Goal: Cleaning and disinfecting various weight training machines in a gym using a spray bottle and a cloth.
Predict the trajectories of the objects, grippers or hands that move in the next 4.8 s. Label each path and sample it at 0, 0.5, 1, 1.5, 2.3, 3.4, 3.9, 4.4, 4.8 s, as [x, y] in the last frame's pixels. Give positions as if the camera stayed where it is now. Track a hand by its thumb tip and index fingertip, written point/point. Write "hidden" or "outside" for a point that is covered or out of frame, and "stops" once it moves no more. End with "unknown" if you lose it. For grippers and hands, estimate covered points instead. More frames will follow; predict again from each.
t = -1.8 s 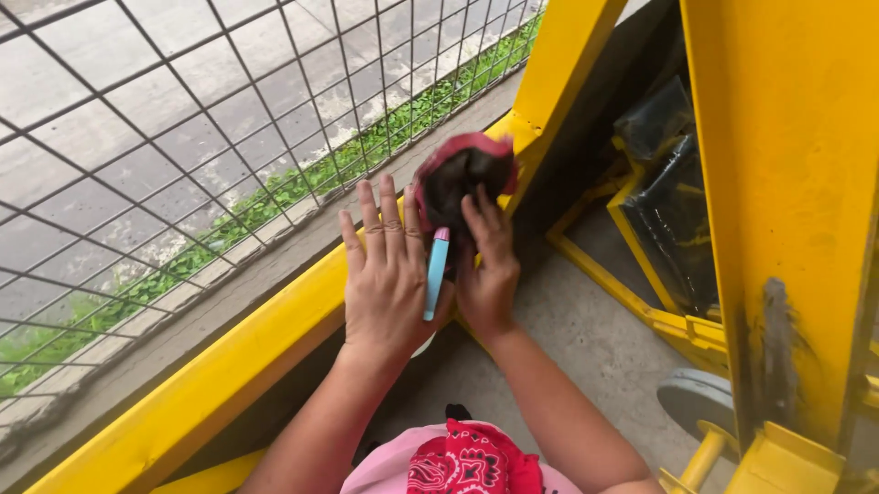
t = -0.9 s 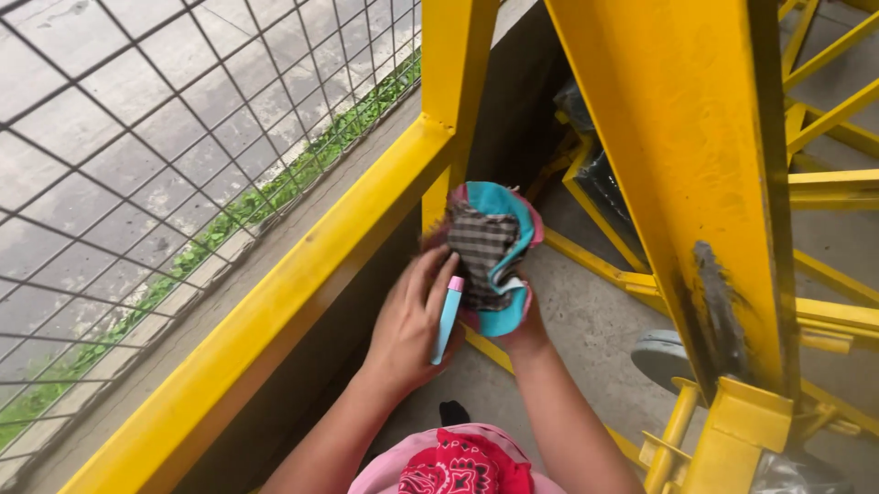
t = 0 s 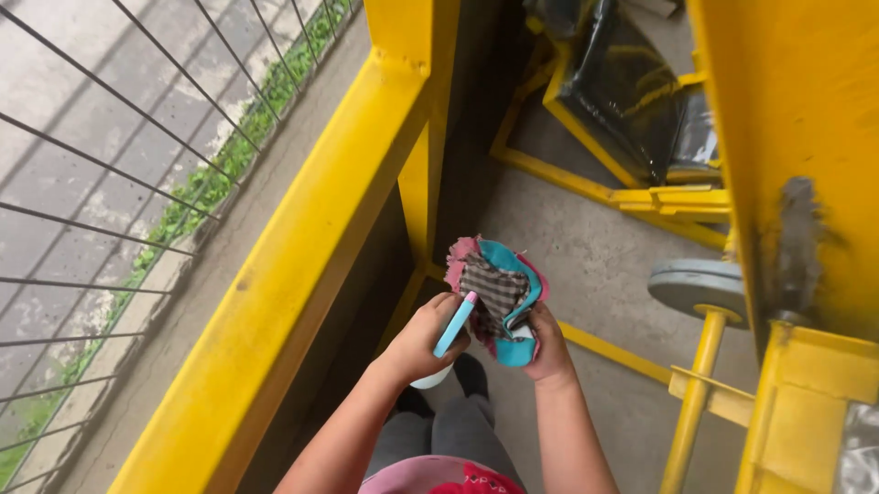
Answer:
spray bottle with blue trigger head and pink nozzle: [444, 346] [476, 318] [487, 299] [489, 283] [498, 264] [533, 216] [590, 183] [669, 137] [717, 144]
pink, blue and checkered cleaning cloth: [499, 298] [517, 291] [527, 284] [529, 274] [530, 253] [569, 217] [627, 187] [708, 149] [751, 155]
left hand: [465, 340]/[464, 313] [489, 317]/[489, 299] [497, 299]/[498, 277] [500, 284]/[504, 263] [506, 266]/[508, 246] [538, 223]/[549, 199] [595, 195]/[608, 177] [671, 150]/[694, 140] [717, 153]/[748, 153]
right hand: [526, 304]/[506, 285] [549, 282]/[518, 277] [555, 279]/[534, 272] [555, 272]/[534, 268] [550, 250]/[528, 251] [586, 218]/[571, 216] [641, 179]/[627, 180] [730, 140]/[710, 141] [782, 164]/[764, 151]

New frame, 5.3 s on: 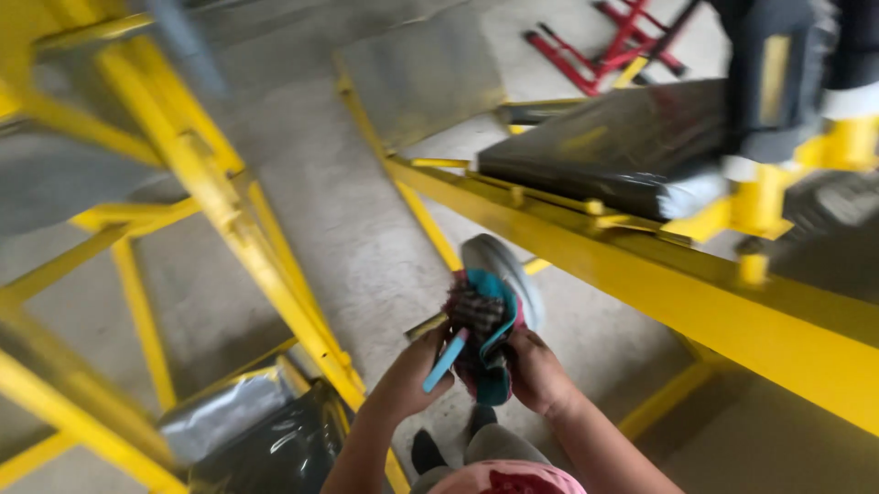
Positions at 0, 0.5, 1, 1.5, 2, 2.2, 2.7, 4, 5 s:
spray bottle with blue trigger head and pink nozzle: [435, 373] [526, 305] [489, 288] [501, 297] [505, 322] [514, 326] [586, 365] [628, 422] [711, 486]
pink, blue and checkered cleaning cloth: [482, 332] [637, 264] [647, 299] [632, 345] [589, 377] outside [729, 436] hidden hidden
left hand: [450, 374]/[456, 320] [543, 309]/[557, 266] [503, 296]/[528, 271] [517, 307]/[542, 297] [518, 345]/[549, 335] [534, 347]/[582, 340] [614, 386]/[676, 378] [667, 438]/[690, 431] outside
right hand: [508, 333]/[487, 328] [638, 287]/[632, 263] [585, 286]/[612, 270] [589, 360]/[614, 337] [564, 397]/[580, 369] outside [673, 434]/[709, 410] outside unknown

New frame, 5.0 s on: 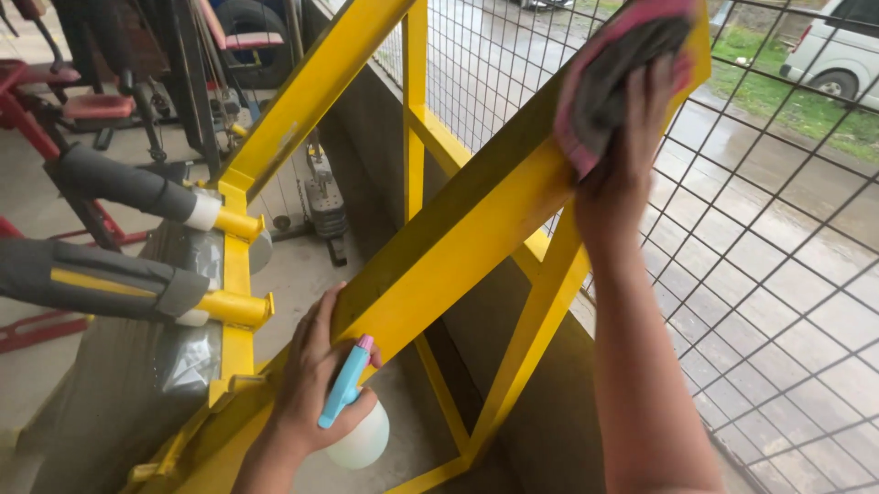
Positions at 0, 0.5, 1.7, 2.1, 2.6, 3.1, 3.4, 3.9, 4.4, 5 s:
spray bottle with blue trigger head and pink nozzle: [352, 408] [353, 410] [393, 470] outside outside outside outside outside outside outside
pink, blue and checkered cleaning cloth: [625, 82] [583, 144] [504, 399] [513, 277] [469, 457] [459, 444] [495, 400] [463, 405] outside [438, 459]
left hand: [367, 386]/[369, 360] [372, 386]/[374, 366] [405, 426]/[402, 404] outside/[428, 473] outside/[434, 492] outside/[435, 484] outside/[443, 471] outside/[427, 479] outside outside
right hand: [588, 129]/[630, 79] [548, 200]/[571, 146] [506, 397]/[508, 367] [508, 298]/[529, 275] [463, 466]/[485, 442] [475, 408]/[456, 411] [513, 377]/[493, 367] [452, 434]/[439, 404] outside [467, 453]/[453, 444]

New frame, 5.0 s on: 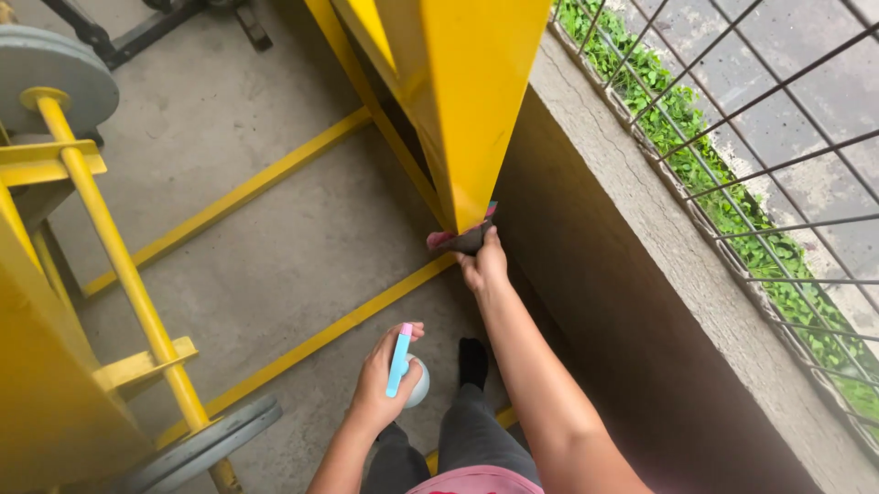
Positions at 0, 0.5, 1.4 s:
spray bottle with blue trigger head and pink nozzle: [405, 370] [423, 375] [419, 401]
pink, blue and checkered cleaning cloth: [463, 236] [435, 239] [468, 254]
left hand: [413, 360]/[416, 327] [431, 366]/[430, 334] [425, 393]/[419, 357]
right hand: [496, 226]/[480, 218] [457, 228]/[445, 218] [482, 258]/[471, 247]

